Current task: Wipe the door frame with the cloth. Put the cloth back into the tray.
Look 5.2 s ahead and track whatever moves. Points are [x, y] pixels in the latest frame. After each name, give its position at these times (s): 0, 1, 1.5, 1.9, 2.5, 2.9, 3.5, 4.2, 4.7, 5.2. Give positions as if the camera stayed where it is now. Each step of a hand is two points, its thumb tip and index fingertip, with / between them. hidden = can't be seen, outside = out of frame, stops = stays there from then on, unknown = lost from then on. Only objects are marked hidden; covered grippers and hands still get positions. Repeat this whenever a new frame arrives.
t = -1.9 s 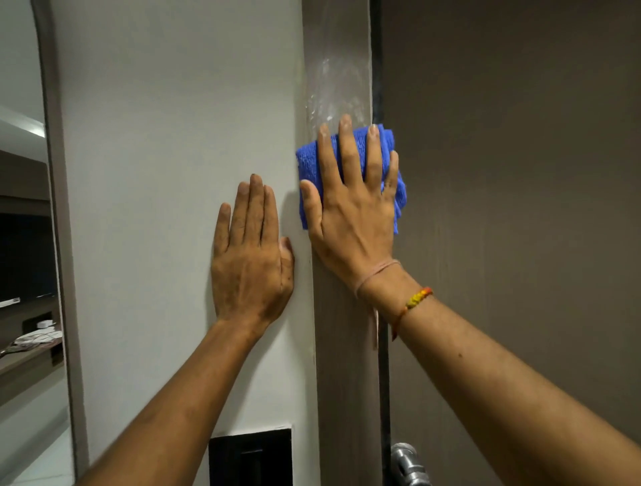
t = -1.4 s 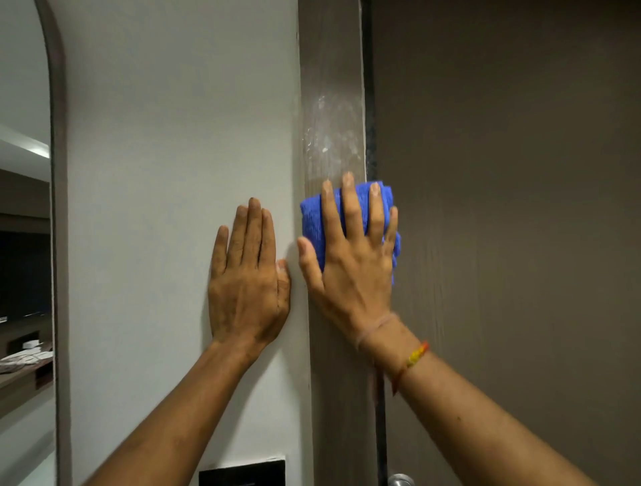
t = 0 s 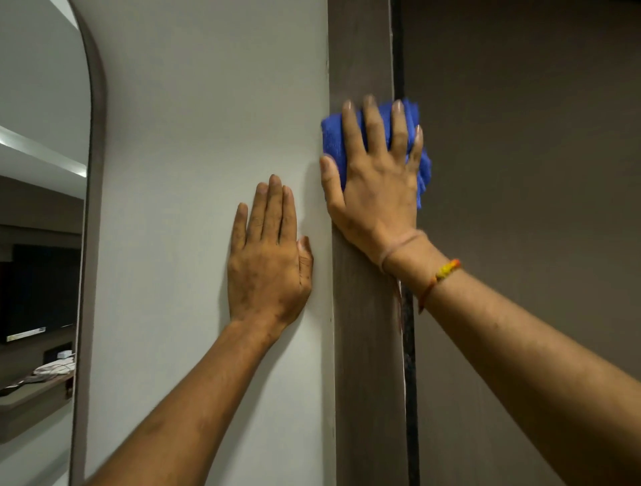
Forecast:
blue folded cloth: [376, 155] [374, 159] [376, 238] [383, 300] [380, 325] [375, 177] [373, 189] [374, 275] [580, 420] hidden
left hand: [302, 234]/[281, 185] [302, 234]/[284, 186] [302, 237]/[283, 186] [301, 236]/[283, 185] [298, 245]/[284, 194] [299, 244]/[284, 194] [298, 245]/[286, 197] [298, 262]/[284, 213] [605, 408]/[613, 432] unknown
right hand: [323, 160]/[351, 108] [325, 164]/[347, 115] [326, 247]/[347, 197] [333, 312]/[355, 257] [328, 344]/[349, 288] [320, 179]/[350, 129] [313, 197]/[347, 142] [323, 288]/[348, 230] [536, 466]/outside unknown

